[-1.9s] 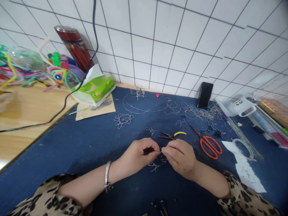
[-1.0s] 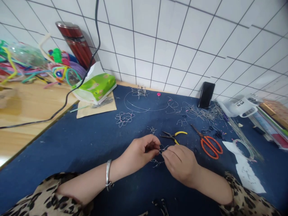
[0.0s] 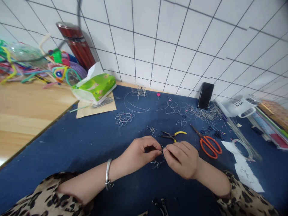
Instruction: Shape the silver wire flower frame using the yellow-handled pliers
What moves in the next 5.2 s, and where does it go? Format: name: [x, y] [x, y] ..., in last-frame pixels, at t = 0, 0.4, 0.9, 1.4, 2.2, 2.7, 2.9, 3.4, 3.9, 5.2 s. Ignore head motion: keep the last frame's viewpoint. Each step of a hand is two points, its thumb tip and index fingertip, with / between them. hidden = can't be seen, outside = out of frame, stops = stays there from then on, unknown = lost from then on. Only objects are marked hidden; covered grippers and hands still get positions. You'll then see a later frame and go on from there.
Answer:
right hand: [168, 154]/[164, 152] [168, 150]/[166, 147] [167, 149]/[167, 153] [167, 149]/[167, 152] [168, 155]/[167, 157] [165, 154]/[165, 156] [166, 154]/[165, 156] [164, 154]/[163, 156] [169, 154]/[168, 154] [162, 162]/[160, 158]

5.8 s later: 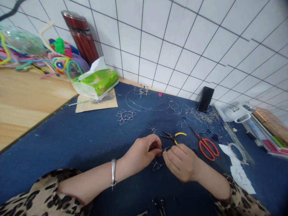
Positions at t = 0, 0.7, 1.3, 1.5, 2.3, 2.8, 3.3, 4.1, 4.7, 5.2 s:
right hand: [168, 163]/[164, 157] [167, 155]/[166, 154] [167, 157]/[164, 156] [166, 157]/[164, 155] [165, 156]/[163, 155] [166, 155]/[163, 154] [165, 157]/[163, 156] [166, 150]/[167, 153] stops

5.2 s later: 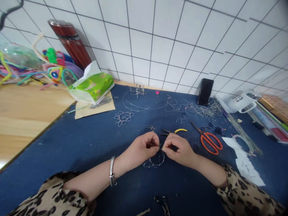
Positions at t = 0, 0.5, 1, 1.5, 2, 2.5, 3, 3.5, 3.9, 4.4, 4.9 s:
right hand: [165, 148]/[166, 151] [164, 149]/[165, 152] [165, 150]/[165, 152] [163, 151]/[163, 153] [162, 152]/[162, 155] [163, 155]/[162, 156] [164, 151]/[163, 153] [165, 148]/[165, 151] [164, 147]/[165, 150] [165, 148]/[165, 151] [166, 156]/[161, 156]

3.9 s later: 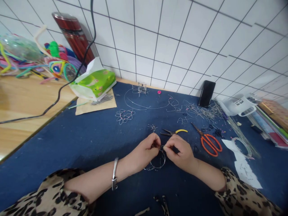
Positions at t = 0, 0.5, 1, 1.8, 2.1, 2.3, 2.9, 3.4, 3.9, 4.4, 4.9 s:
right hand: [166, 147]/[167, 150] [166, 148]/[167, 151] [167, 156]/[162, 155] [168, 157]/[164, 157] [170, 144]/[171, 147] [171, 141]/[173, 143] [172, 144]/[173, 146] [172, 145]/[175, 147] [167, 149]/[168, 152] stops

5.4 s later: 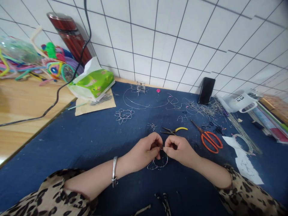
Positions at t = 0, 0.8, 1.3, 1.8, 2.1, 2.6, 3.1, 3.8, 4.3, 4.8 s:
right hand: [166, 149]/[168, 151] [165, 147]/[168, 149] [166, 147]/[168, 149] [167, 148]/[169, 149] [166, 148]/[169, 149] [166, 147]/[168, 149] [166, 147]/[168, 148] [177, 144]/[176, 135] [177, 140]/[175, 130] [182, 137]/[178, 132]

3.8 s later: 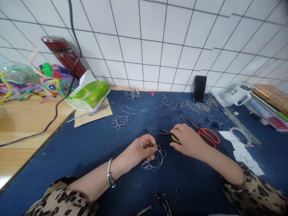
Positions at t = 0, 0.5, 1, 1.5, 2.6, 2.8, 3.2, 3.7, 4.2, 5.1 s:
silver wire flower frame: [155, 158] [154, 158] [154, 156] [152, 154] [152, 157] [152, 157] [152, 157] [153, 154] [153, 152] [153, 150]
yellow-handled pliers: [171, 135] [172, 134] [175, 133] [172, 147] [172, 149] [171, 148] [172, 148] [171, 148] [169, 146] [170, 145]
left hand: [157, 148]/[156, 146] [156, 149]/[156, 146] [155, 147]/[155, 145] [154, 144]/[154, 143] [155, 148]/[155, 145] [155, 147]/[156, 145] [154, 148]/[155, 146] [154, 145]/[154, 143] [153, 142]/[152, 141] [153, 141]/[150, 140]
right hand: [172, 144]/[171, 134] [173, 140]/[171, 129] [177, 136]/[174, 132] [174, 151]/[171, 144] [173, 151]/[171, 145] [173, 150]/[171, 144] [173, 150]/[171, 145] [172, 149]/[171, 145] [172, 148]/[169, 142] [173, 146]/[169, 141]

